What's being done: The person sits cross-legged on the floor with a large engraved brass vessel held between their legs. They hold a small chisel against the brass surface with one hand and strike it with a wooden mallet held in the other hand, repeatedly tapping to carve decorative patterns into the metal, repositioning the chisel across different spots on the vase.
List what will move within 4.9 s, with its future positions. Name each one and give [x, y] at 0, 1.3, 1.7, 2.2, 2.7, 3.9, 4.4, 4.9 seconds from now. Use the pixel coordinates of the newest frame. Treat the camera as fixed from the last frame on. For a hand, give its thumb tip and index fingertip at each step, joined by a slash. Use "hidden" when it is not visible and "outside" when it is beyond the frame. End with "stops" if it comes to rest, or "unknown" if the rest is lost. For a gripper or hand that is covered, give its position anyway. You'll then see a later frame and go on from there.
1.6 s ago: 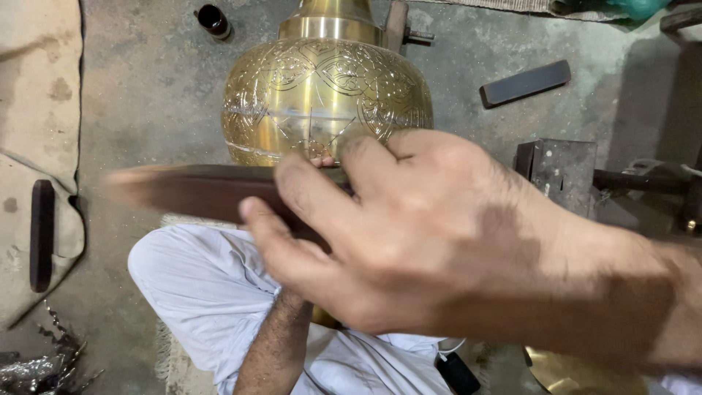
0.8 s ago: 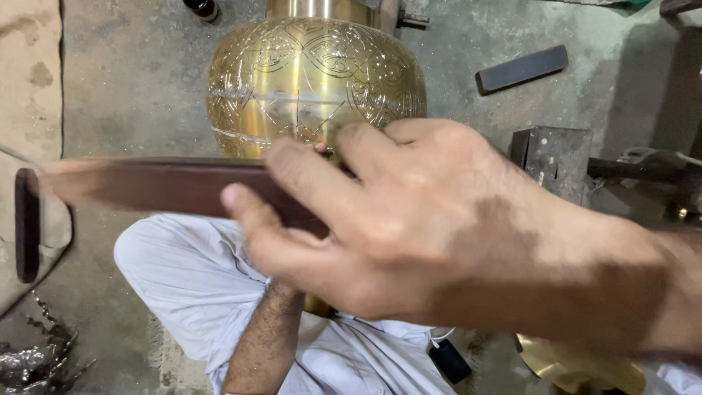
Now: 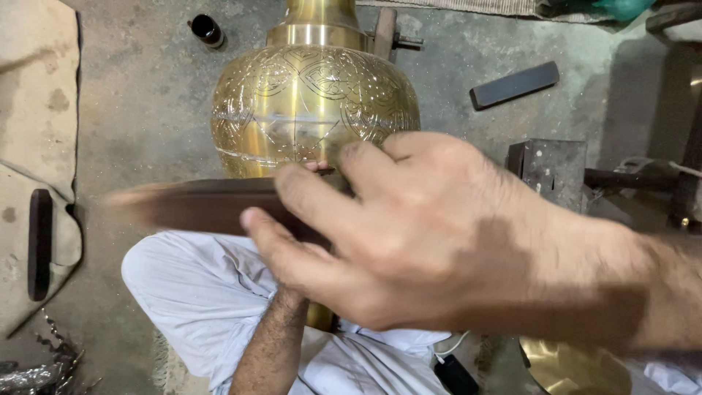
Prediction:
flat dark wooden mallet: [230, 208] [287, 205] [223, 205] [288, 200] [313, 193] [498, 114] [479, 115] [336, 142]
small metal chisel: hidden hidden hidden hidden hidden [374, 138] [336, 144] [337, 144]
left hand: [298, 202]/[319, 177] [316, 196]/[330, 170] [309, 196]/[327, 166] [282, 209]/[316, 170] [280, 208]/[321, 169] [365, 159]/[376, 125] [348, 159]/[342, 125] [324, 180]/[318, 172]
right hand: [319, 248]/[272, 210] [339, 232]/[288, 195] [376, 235]/[328, 211] [412, 231]/[343, 201] [420, 229]/[353, 196] [492, 186]/[552, 132] [458, 213]/[498, 133] [450, 149]/[431, 97]

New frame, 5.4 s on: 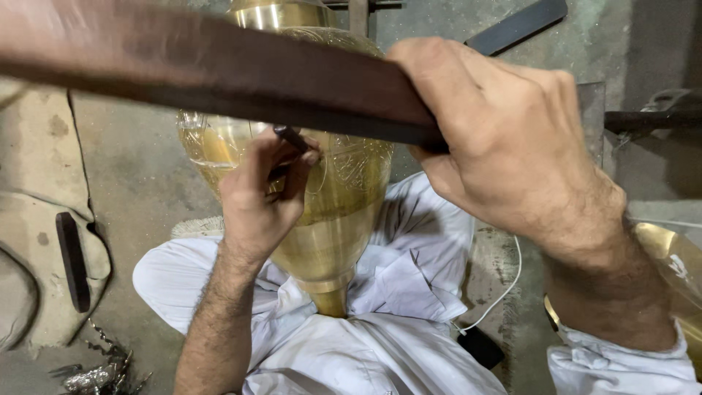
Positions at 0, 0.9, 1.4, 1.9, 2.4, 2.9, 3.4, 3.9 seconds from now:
flat dark wooden mallet: [225, 71] [360, 38] [344, 84] [357, 98] [359, 97] [369, 102] [504, 41] [407, 89]
small metal chisel: [294, 140] [331, 124] [336, 130] [340, 137] stops
left hand: [306, 157]/[289, 142] [321, 156]/[324, 112] [328, 158]/[333, 130] [327, 164]/[337, 137] [329, 161]/[338, 130] [330, 165]/[338, 139] [328, 165]/[341, 125] [328, 165]/[341, 125]
right hand: [432, 131]/[407, 71] [416, 127]/[441, 75] [423, 129]/[429, 103] [427, 135]/[428, 108] [433, 130]/[436, 113] [441, 141]/[436, 118] [434, 132]/[455, 95] [434, 130]/[443, 103]

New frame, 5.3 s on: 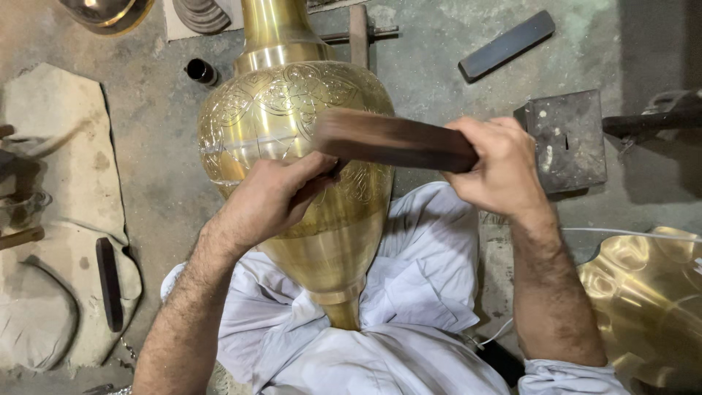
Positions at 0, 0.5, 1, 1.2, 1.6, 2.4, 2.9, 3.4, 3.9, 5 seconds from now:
flat dark wooden mallet: [397, 143] [389, 140] [402, 139] [379, 146] [451, 125] [406, 108] [293, 153] [114, 196] [131, 192] [167, 201]
small metal chisel: [338, 168] [338, 168] [340, 172] [340, 175] [347, 178] [233, 180] [243, 186] hidden hidden hidden
left hand: [330, 187]/[339, 162] [328, 190]/[340, 161] [327, 195]/[340, 163] [328, 198]/[345, 158] [323, 201]/[347, 170] [250, 190]/[231, 163] [263, 195]/[238, 171] [264, 195]/[246, 178] stops
right hand: [437, 163]/[438, 146] [444, 161]/[439, 140] [431, 168]/[437, 147] [424, 167]/[427, 149] [406, 167]/[424, 161] [401, 207]/[433, 134] [371, 200]/[329, 138] [225, 194]/[137, 182] [250, 193]/[171, 176] [265, 203]/[189, 188]

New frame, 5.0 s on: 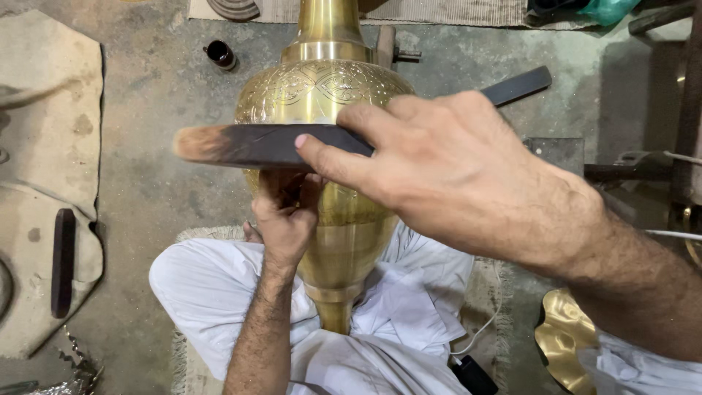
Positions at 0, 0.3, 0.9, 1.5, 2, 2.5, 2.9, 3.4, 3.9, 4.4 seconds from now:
flat dark wooden mallet: [280, 147] [250, 130] [284, 143] [213, 97] [216, 95] [260, 119] [311, 153] [297, 140] [308, 158] [328, 165]
left hand: [315, 177]/[295, 154] [315, 175]/[297, 153] [321, 178]/[304, 156] [322, 177]/[307, 161] [325, 178]/[312, 164] [329, 179]/[318, 165] [331, 186]/[319, 161] [334, 187]/[322, 165] [331, 193]/[319, 168] [335, 193]/[323, 173]
right hand: [370, 166]/[305, 138] [356, 158]/[302, 122] [373, 158]/[324, 128] [356, 159]/[316, 109] [371, 160]/[335, 115] [378, 174]/[351, 124] [399, 179]/[359, 146] [385, 185]/[350, 135] [417, 183]/[364, 155] [428, 193]/[375, 165]

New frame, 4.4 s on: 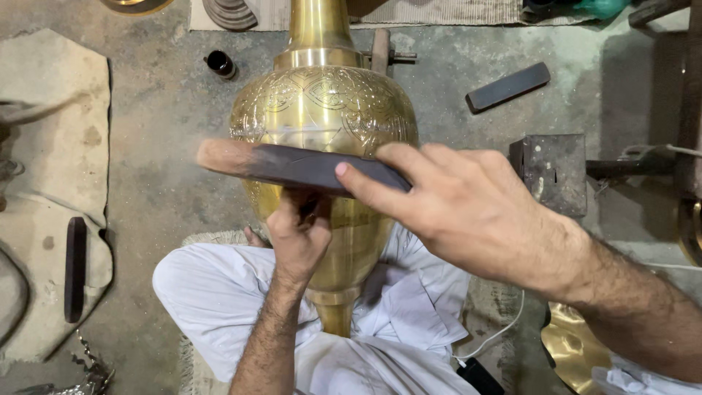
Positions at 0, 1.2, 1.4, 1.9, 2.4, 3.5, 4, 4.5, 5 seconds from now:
flat dark wooden mallet: [307, 169] [276, 217] [296, 242] [380, 132] [353, 184] [446, 216] [420, 181] [400, 192] [375, 192]
small metal chisel: hidden hidden [328, 200] [314, 181] hidden [280, 154] [242, 127] [222, 143] [204, 161]
left hand: [324, 196]/[312, 177] [343, 217]/[318, 197] [335, 207]/[317, 200] [325, 193]/[311, 164] [321, 215]/[321, 197] [295, 170]/[285, 141] [258, 145]/[247, 114] [235, 160]/[226, 130] [214, 174]/[210, 148]
right hand: [407, 194]/[351, 167] [386, 250]/[342, 225] [395, 273]/[344, 256] [442, 212]/[447, 158] [434, 205]/[395, 186] [440, 277]/[461, 241] [416, 250]/[439, 210] [374, 271]/[390, 232] [352, 259]/[369, 226]

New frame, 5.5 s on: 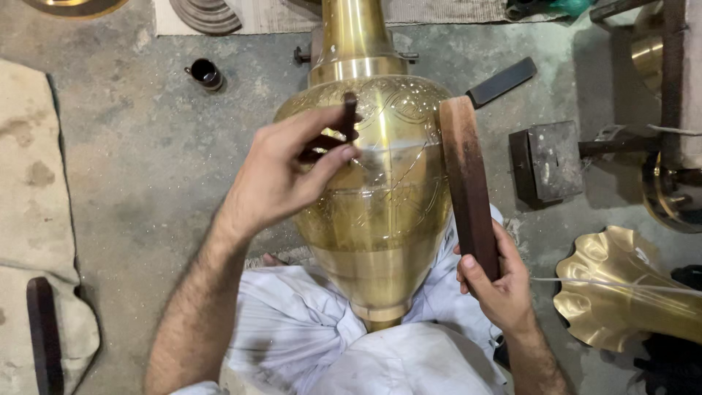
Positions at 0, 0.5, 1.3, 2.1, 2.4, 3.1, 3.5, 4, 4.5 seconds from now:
flat dark wooden mallet: [468, 189] [478, 182] [588, 252] [502, 195] [592, 225] [565, 172] [599, 183] [608, 122] [610, 102]
small metal chisel: [350, 121] [448, 118] [443, 154] [444, 146] [443, 145] [443, 135] [439, 125] [433, 116] [427, 106]
large engraved brass vase: [366, 169] [364, 171] [371, 155] stops
left hand: [351, 151]/[353, 111] [421, 129]/[438, 127] [415, 146]/[455, 162] [417, 144]/[457, 154] [413, 140]/[457, 149] [416, 134]/[455, 137] [414, 127]/[451, 127] [411, 120]/[443, 113] [408, 116]/[441, 104]
right hand: [467, 259]/[481, 217] [466, 245]/[482, 213] [475, 272]/[508, 242] [481, 253]/[523, 239] [479, 250]/[515, 240] [480, 236]/[516, 219] [492, 228]/[557, 209] [510, 207]/[568, 183] [523, 176]/[584, 150]

